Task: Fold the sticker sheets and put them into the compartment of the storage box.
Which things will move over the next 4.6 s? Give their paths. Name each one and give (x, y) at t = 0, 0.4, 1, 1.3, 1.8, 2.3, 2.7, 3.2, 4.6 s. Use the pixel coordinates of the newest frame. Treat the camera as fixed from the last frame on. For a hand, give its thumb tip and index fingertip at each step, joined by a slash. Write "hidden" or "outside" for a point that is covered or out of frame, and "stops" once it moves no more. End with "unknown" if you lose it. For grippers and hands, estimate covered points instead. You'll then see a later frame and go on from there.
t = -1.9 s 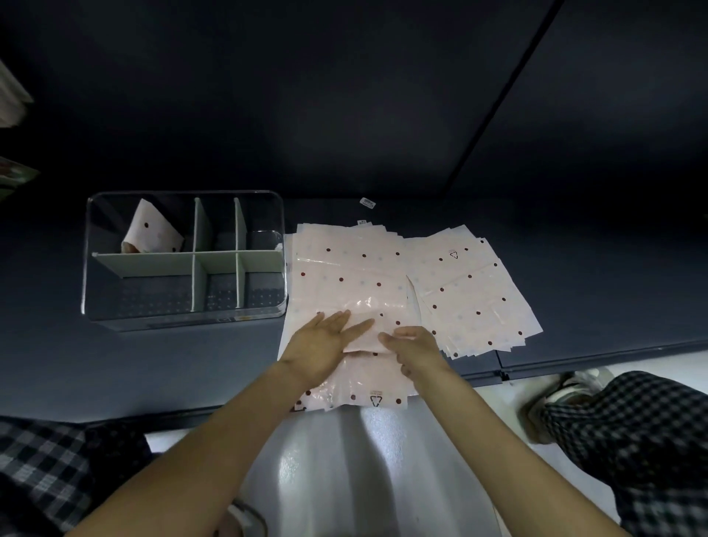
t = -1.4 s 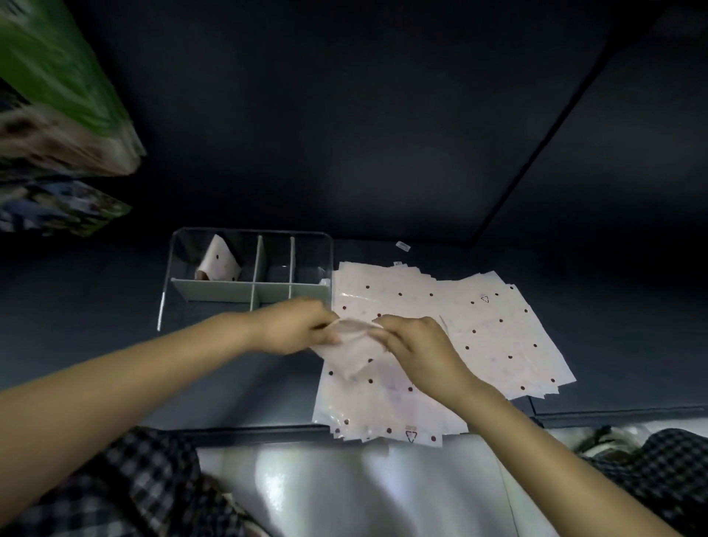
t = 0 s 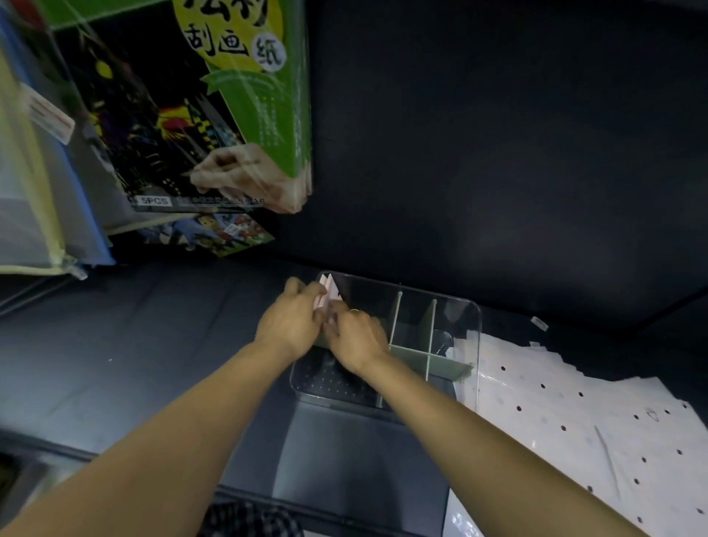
pink dotted sheet: (322, 289) (323, 292) (333, 303) stops
pink dotted sheet: (332, 291) (333, 305) (357, 313) stops
pink dotted sheet: hidden hidden (534, 479) (531, 476) (600, 512) (538, 440) (533, 438) (544, 476) (543, 510)
left hand: (321, 303)/(323, 290) (322, 323)/(325, 302) (453, 414)/(459, 400) outside/(501, 505) (571, 532)/(573, 496) (539, 532)/(536, 461) outside/(543, 482) outside/(544, 484) (508, 508)/(508, 504)
right hand: (326, 318)/(332, 308) (346, 352)/(344, 322) outside/(555, 502) outside (670, 511)/(676, 532) (614, 420)/(596, 419) (607, 416)/(591, 414) outside/(564, 494) outside

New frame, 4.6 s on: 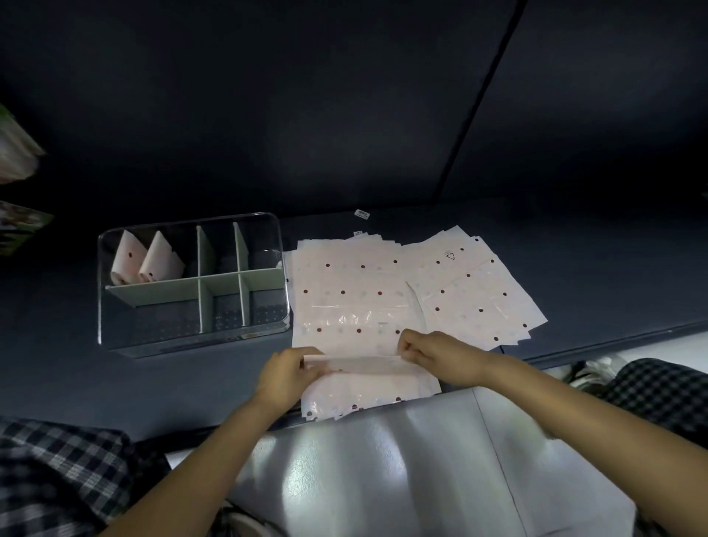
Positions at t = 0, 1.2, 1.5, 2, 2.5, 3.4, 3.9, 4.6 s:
pink dotted sheet: (360, 357) (362, 339) (365, 331) (366, 334) (363, 341) (363, 392) (355, 367) (354, 363)
left hand: (328, 366)/(327, 363) (346, 348)/(327, 317) (342, 354)/(327, 318) (348, 350)/(329, 318) (342, 405)/(360, 377) (327, 428)/(345, 391) (338, 397)/(329, 399) (333, 369)/(319, 373)
right hand: (407, 352)/(408, 358) (389, 318)/(388, 307) (345, 351)/(345, 320) (397, 340)/(401, 315) (396, 353)/(401, 344) (391, 418)/(369, 379) (364, 381)/(387, 390) (369, 365)/(387, 384)

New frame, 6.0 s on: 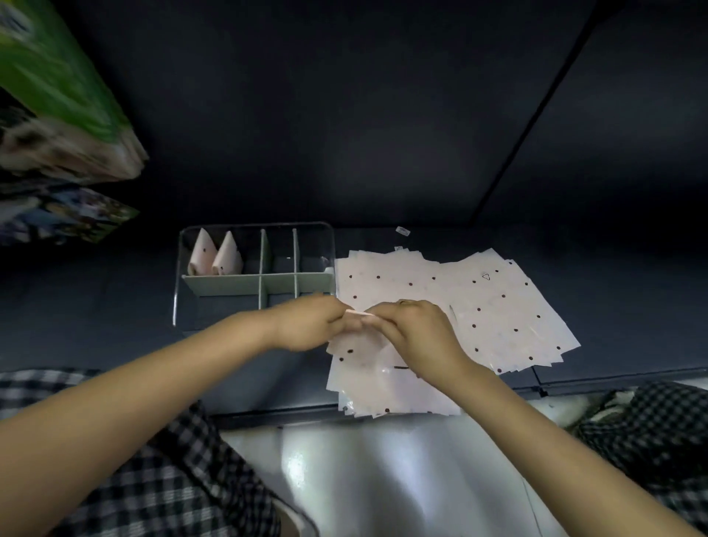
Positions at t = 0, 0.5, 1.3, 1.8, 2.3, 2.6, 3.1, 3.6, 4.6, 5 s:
pink dotted sheet: (202, 252) (202, 252) (188, 237) (191, 240) (192, 251) stops
pink dotted sheet: (227, 256) (227, 256) (195, 237) (198, 239) (215, 255) stops
pink dotted sheet: (358, 322) (304, 276) (210, 246) (216, 253) (236, 254) stops
pink dotted sheet: hidden hidden hidden hidden (394, 348) (395, 349) (410, 334) (399, 302) (410, 338) (406, 329)
left hand: (365, 321)/(346, 341) (274, 301)/(271, 304) (191, 248)/(194, 245) (213, 275)/(214, 257) (340, 361)/(349, 343) (349, 401)/(369, 363) (388, 363)/(394, 325) (402, 344)/(394, 320) (400, 350)/(396, 313) (395, 340)/(387, 317)
right hand: (364, 314)/(364, 321) (315, 263)/(314, 268) (212, 256)/(215, 256) (245, 284)/(240, 262) (431, 422)/(413, 354) (443, 384)/(420, 362) (459, 326)/(471, 338) (445, 282)/(450, 295) (428, 343)/(434, 327) (451, 338)/(433, 322)

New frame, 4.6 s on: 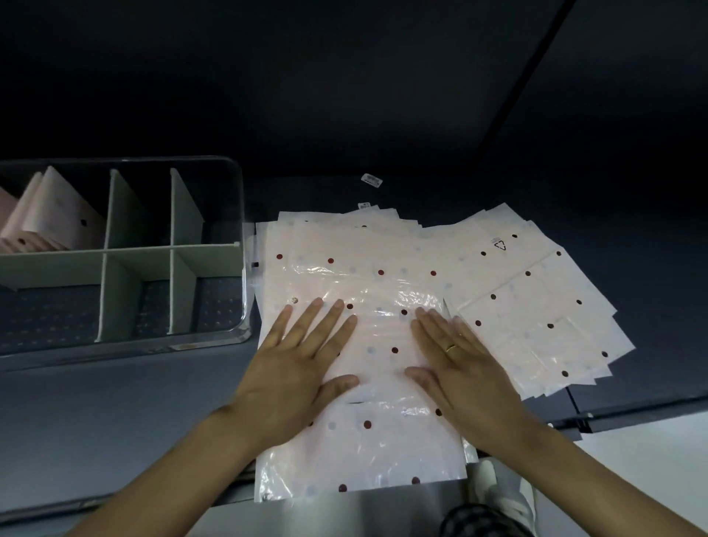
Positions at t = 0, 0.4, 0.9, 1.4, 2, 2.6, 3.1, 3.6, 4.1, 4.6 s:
pink dotted sheet: (376, 349) (371, 332) (383, 322) (369, 319) (369, 320) (382, 333) (364, 347) (358, 313) (352, 307) (352, 309)
left hand: (355, 375)/(352, 308) (349, 355)/(341, 313) (316, 336)/(336, 303) (366, 387)/(342, 334) (368, 392)/(350, 322) (369, 380)/(348, 345) (315, 381)/(344, 350) (327, 355)/(325, 352) (373, 365)/(358, 316) (367, 359)/(342, 291)
right hand: (404, 360)/(415, 326) (442, 342)/(414, 318) (439, 306)/(439, 315) (421, 291)/(430, 275) (397, 345)/(403, 284) (406, 325)/(415, 323) (414, 335)/(398, 317) (376, 331)/(382, 334) (370, 308)/(380, 330) (360, 339)/(364, 300)

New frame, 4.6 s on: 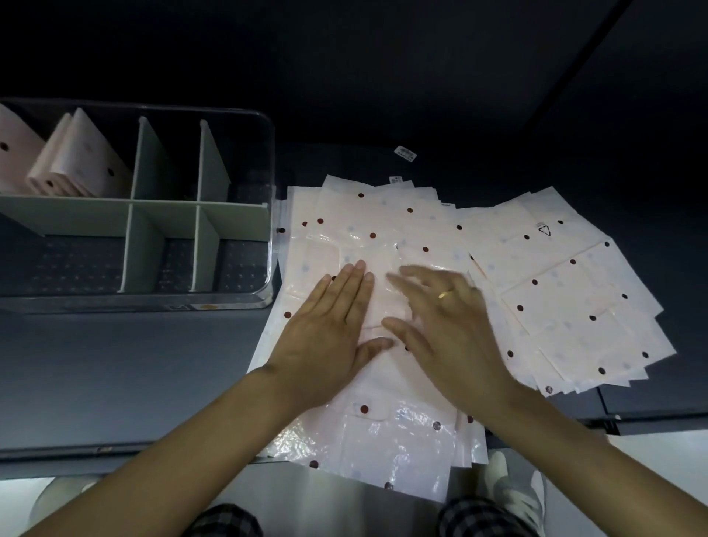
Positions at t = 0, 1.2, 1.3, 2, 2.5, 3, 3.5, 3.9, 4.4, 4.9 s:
pink dotted sheet: (16, 148) (16, 148) (16, 148) outside outside outside stops
pink dotted sheet: (48, 157) (48, 157) (48, 157) (5, 130) outside (1, 147) stops
pink dotted sheet: (90, 157) (90, 157) (90, 157) (56, 155) outside (36, 153) stops
pink dotted sheet: (376, 285) (379, 257) (355, 243) (77, 112) (58, 145) (96, 159) stops
pink dotted sheet: hidden hidden hidden hidden hidden hidden (368, 359) (391, 392) (407, 296) (390, 302)
left hand: (390, 336)/(368, 264) (358, 219)/(328, 259) (330, 173)/(281, 210) (17, 175)/(36, 156) outside (101, 226)/(127, 166) (297, 485)/(323, 368) (335, 420)/(285, 460) (376, 372)/(379, 312) (381, 421)/(365, 345)
right hand: (384, 315)/(391, 276) (426, 209)/(425, 219) (397, 173)/(392, 180) (66, 89)/(88, 95) (19, 193)/(52, 159) (209, 190)/(206, 183) (402, 512)/(385, 386) (451, 415)/(443, 397) (445, 266)/(444, 243) (438, 258)/(452, 215)

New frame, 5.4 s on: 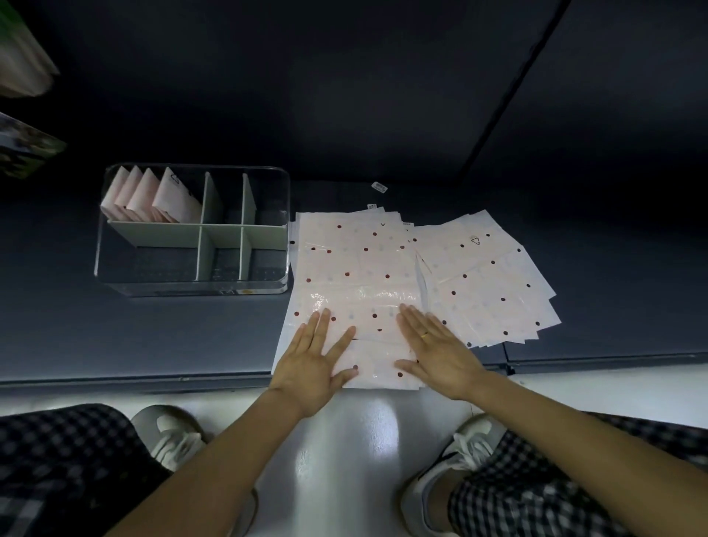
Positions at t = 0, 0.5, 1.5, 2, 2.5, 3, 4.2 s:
pink dotted sheet: (365, 313) (361, 313) (367, 316) (378, 317) (371, 319) (378, 318) (346, 346)
left hand: (356, 363)/(351, 319) (353, 353)/(349, 316) (328, 317)/(313, 291) (364, 326)/(356, 290) (362, 336)/(356, 294) (367, 341)/(362, 298) (322, 365)/(346, 328)
right hand: (396, 360)/(400, 311) (412, 341)/(405, 339) (408, 301)/(399, 308) (412, 301)/(402, 307) (352, 323)/(375, 292) (404, 315)/(411, 293) (352, 380)/(347, 336)

